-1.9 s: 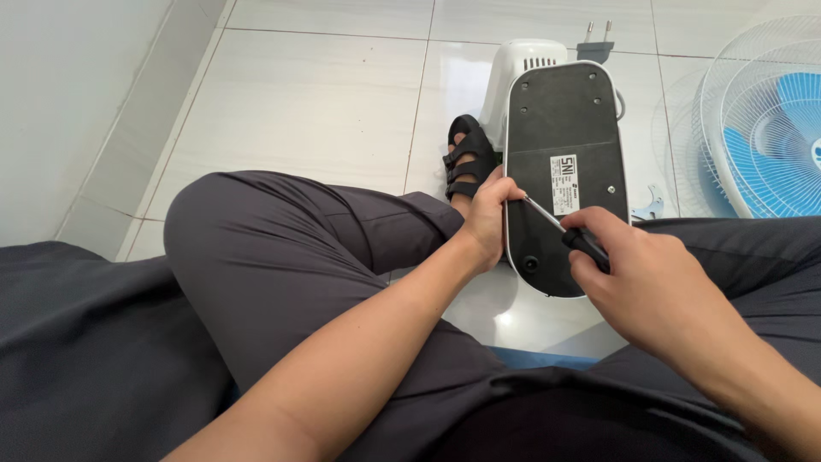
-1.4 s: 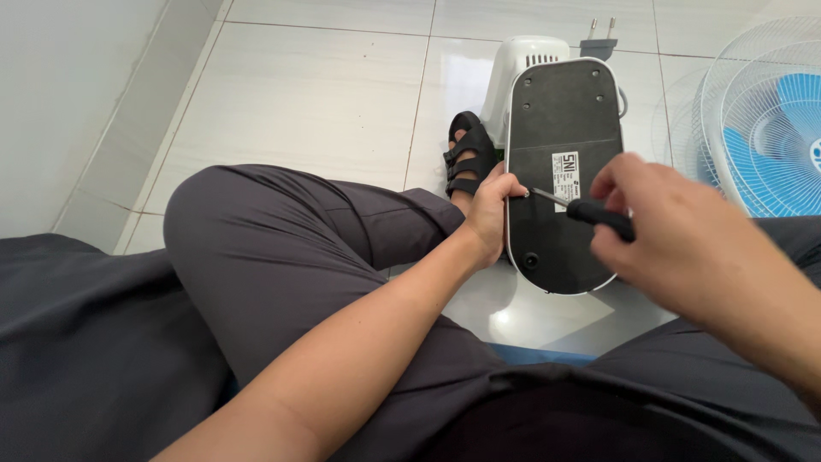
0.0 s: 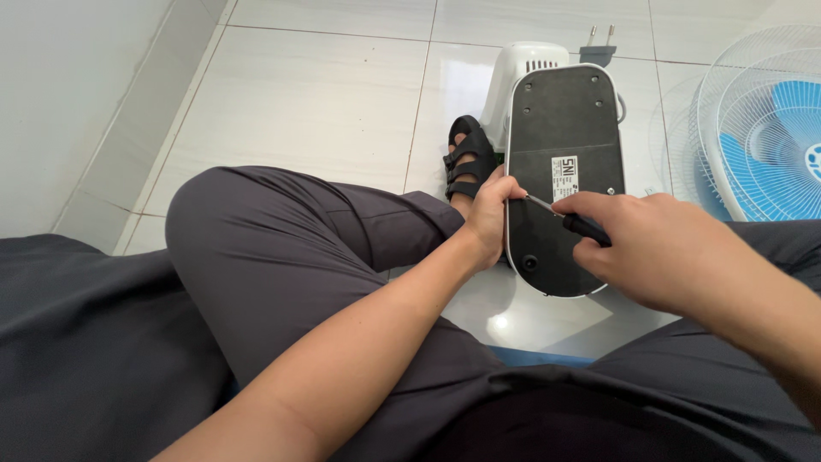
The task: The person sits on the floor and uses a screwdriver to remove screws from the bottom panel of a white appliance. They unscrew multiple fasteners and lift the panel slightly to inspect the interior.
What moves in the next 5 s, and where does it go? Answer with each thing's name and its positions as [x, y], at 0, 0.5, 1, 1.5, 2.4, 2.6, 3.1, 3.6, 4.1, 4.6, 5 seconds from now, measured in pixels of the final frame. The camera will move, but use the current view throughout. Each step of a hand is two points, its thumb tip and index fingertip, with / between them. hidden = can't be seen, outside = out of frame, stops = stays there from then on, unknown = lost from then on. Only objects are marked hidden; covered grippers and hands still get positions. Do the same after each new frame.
black-handled screwdriver: [573, 222] [580, 194] [579, 176] [582, 176] [573, 185] [570, 188] [567, 186] [562, 185] [570, 180] stops
right hand: [580, 246]/[562, 211] [597, 199]/[589, 173] [606, 183]/[603, 150] [597, 181]/[617, 145] [589, 195]/[621, 168] [584, 179]/[644, 182] [584, 206]/[620, 177] [575, 181]/[646, 189] [591, 201]/[639, 176] [596, 203]/[614, 158] [591, 182]/[656, 172]

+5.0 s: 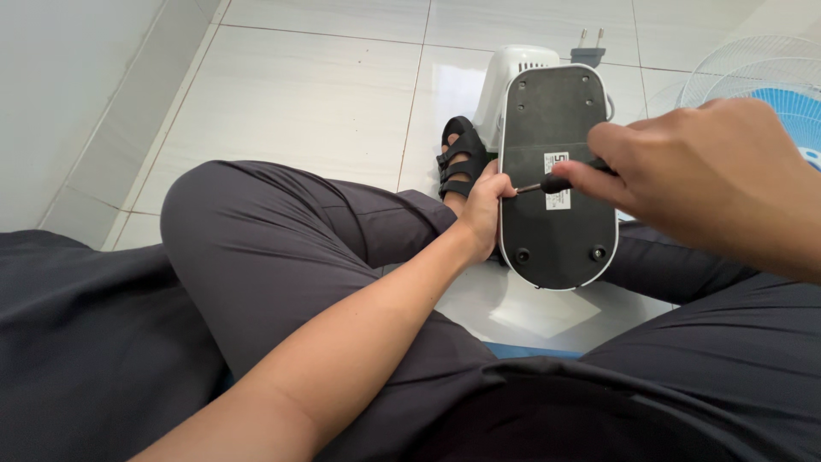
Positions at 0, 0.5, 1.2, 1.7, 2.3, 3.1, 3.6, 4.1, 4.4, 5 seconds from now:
black-handled screwdriver: [557, 184] [560, 182] [560, 185] [561, 180] [561, 181] [564, 189] [559, 191] [554, 184] [555, 185] [570, 211]
right hand: [578, 182]/[638, 173] [582, 203]/[615, 173] [584, 207]/[616, 178] [593, 199]/[603, 148] [584, 175]/[641, 171] [583, 197]/[629, 195] [585, 213]/[617, 187] [567, 186]/[618, 175] [559, 173]/[621, 179] [582, 242]/[617, 218]

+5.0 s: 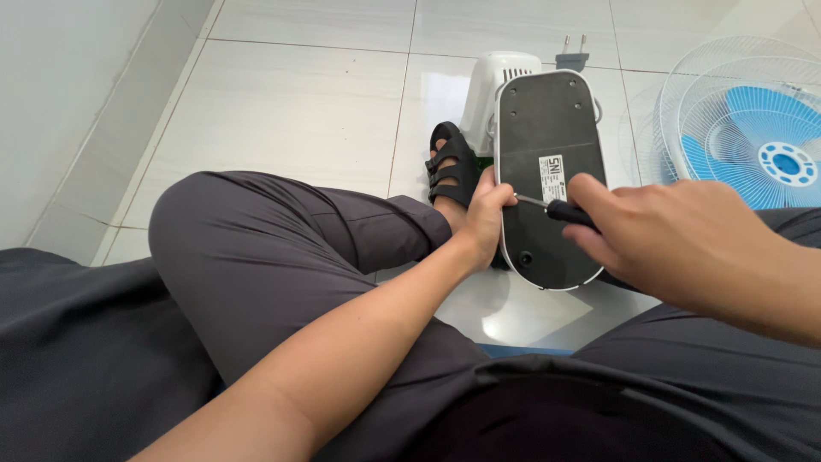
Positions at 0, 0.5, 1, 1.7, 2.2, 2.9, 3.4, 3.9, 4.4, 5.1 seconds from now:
black-handled screwdriver: [562, 210] [570, 207] [565, 182] [565, 177] [569, 187] [564, 187] [567, 187] [564, 183] [563, 178] [563, 186]
white fan body with black bottom panel: [552, 180] [559, 172] stops
left hand: [512, 195]/[521, 170] [517, 187]/[527, 160] [521, 176]/[531, 152] [522, 179]/[530, 157] [520, 176]/[530, 156] [516, 177]/[529, 155] [520, 178]/[529, 157] [516, 175]/[527, 157] [512, 171]/[524, 156] [510, 167]/[523, 156]
right hand: [574, 241]/[608, 216] [585, 221]/[632, 236] [581, 196]/[607, 179] [568, 181]/[609, 182] [590, 200]/[580, 174] [604, 200]/[571, 184] [592, 203]/[580, 163] [581, 185]/[609, 182] [582, 185]/[608, 178] [570, 205]/[591, 172]

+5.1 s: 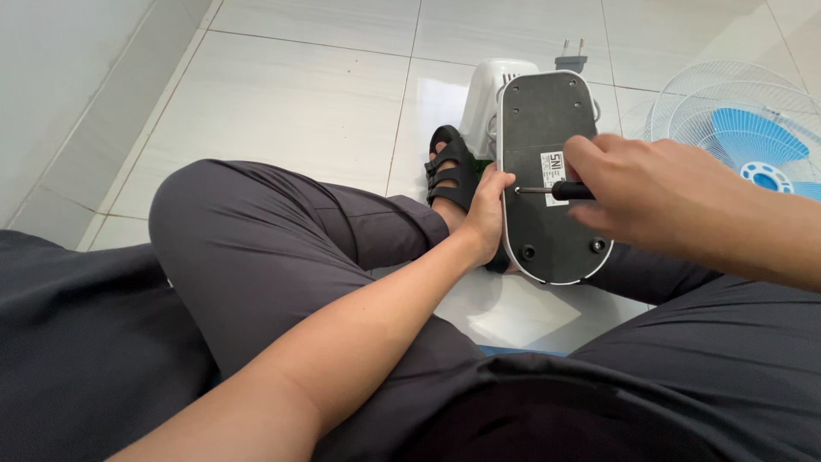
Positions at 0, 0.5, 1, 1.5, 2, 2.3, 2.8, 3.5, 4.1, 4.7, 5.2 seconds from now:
right hand: [570, 208]/[591, 177] [583, 207]/[584, 172] [575, 211]/[584, 175] [567, 209]/[584, 179] [589, 205]/[587, 172] [570, 199]/[594, 181] [573, 199]/[602, 187] [566, 213]/[586, 180] [578, 206]/[583, 180] stops

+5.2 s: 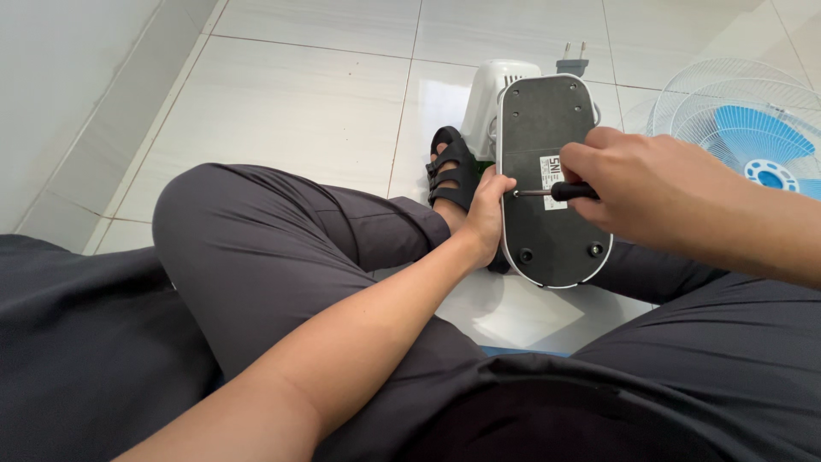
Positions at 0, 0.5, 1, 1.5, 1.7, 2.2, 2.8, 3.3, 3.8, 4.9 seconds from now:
right hand: [577, 205]/[579, 178] [575, 204]/[587, 183] [574, 205]/[580, 181] [564, 207]/[592, 185] [567, 202]/[592, 190] [578, 203]/[590, 185] [566, 204]/[583, 180] [578, 203]/[583, 183] [560, 218]/[565, 178] [566, 187]/[602, 188]

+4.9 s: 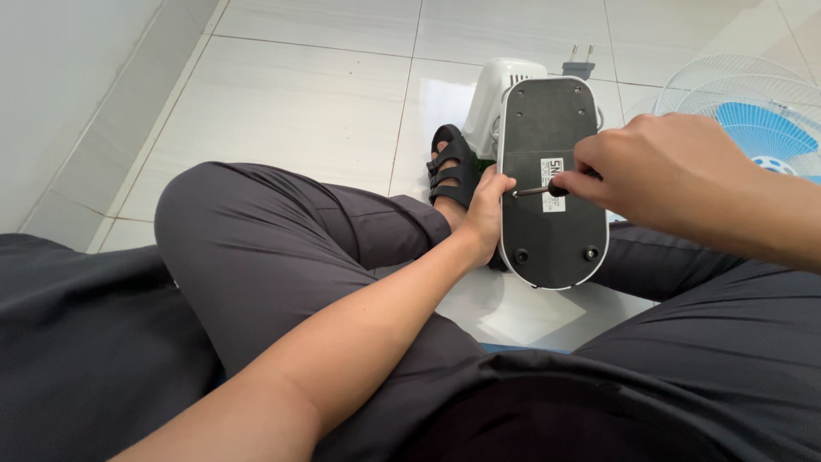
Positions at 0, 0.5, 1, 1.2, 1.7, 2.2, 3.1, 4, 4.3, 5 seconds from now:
right hand: [566, 185]/[603, 186] [579, 200]/[597, 183] [582, 198]/[587, 176] [565, 193]/[591, 176] [568, 193]/[592, 175] [570, 194]/[599, 180] [569, 200]/[588, 180] [561, 208]/[575, 164] [578, 194]/[601, 185] [577, 184]/[608, 183]

